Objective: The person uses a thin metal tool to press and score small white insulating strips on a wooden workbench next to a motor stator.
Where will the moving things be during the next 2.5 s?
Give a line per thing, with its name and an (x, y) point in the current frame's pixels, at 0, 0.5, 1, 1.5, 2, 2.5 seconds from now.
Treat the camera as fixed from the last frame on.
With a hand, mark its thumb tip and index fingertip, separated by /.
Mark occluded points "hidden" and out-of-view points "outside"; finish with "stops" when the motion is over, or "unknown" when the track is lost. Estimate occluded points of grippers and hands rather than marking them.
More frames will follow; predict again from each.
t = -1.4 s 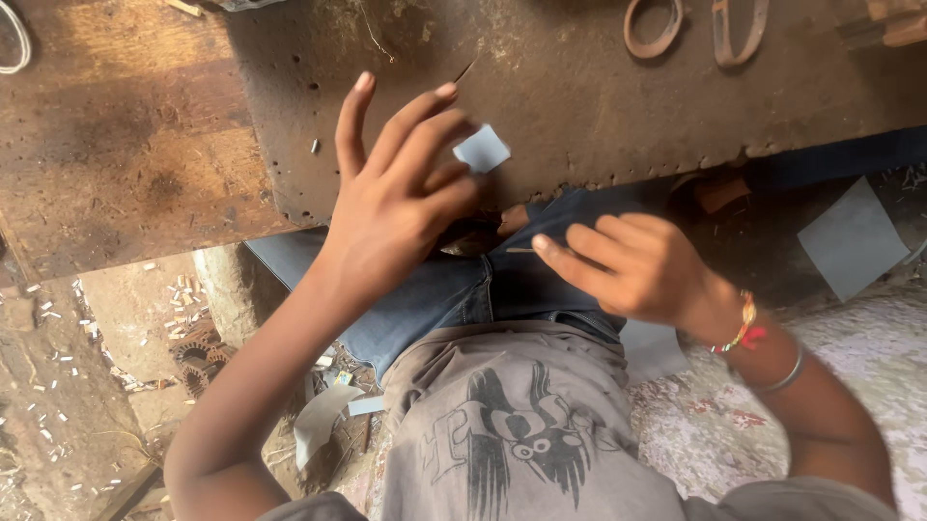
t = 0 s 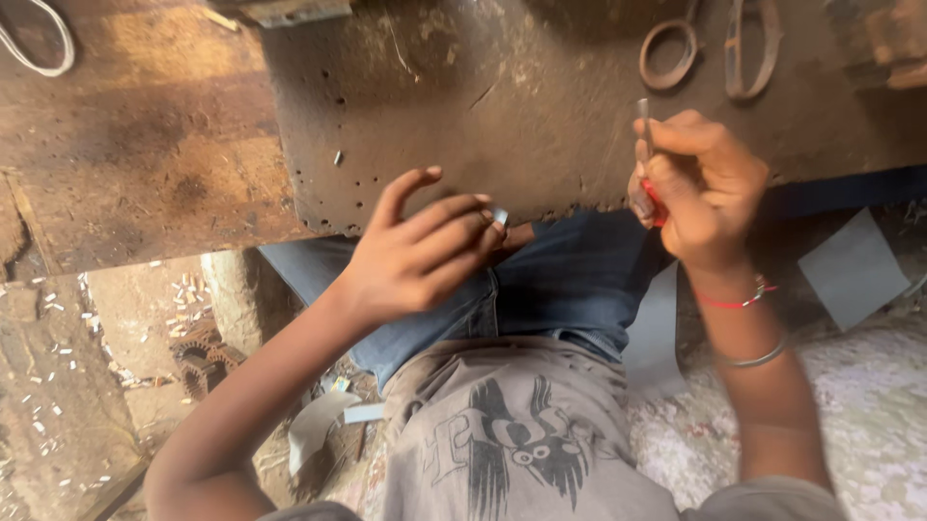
thin metal tool with red handle: (649, 162) (644, 161) (644, 165) (636, 170) (613, 187) (543, 193)
right hand: (634, 161)/(622, 145) (647, 158)/(643, 131) (646, 161)/(642, 133) (643, 163)/(638, 141) (604, 177)/(593, 154) (592, 218)/(555, 183)

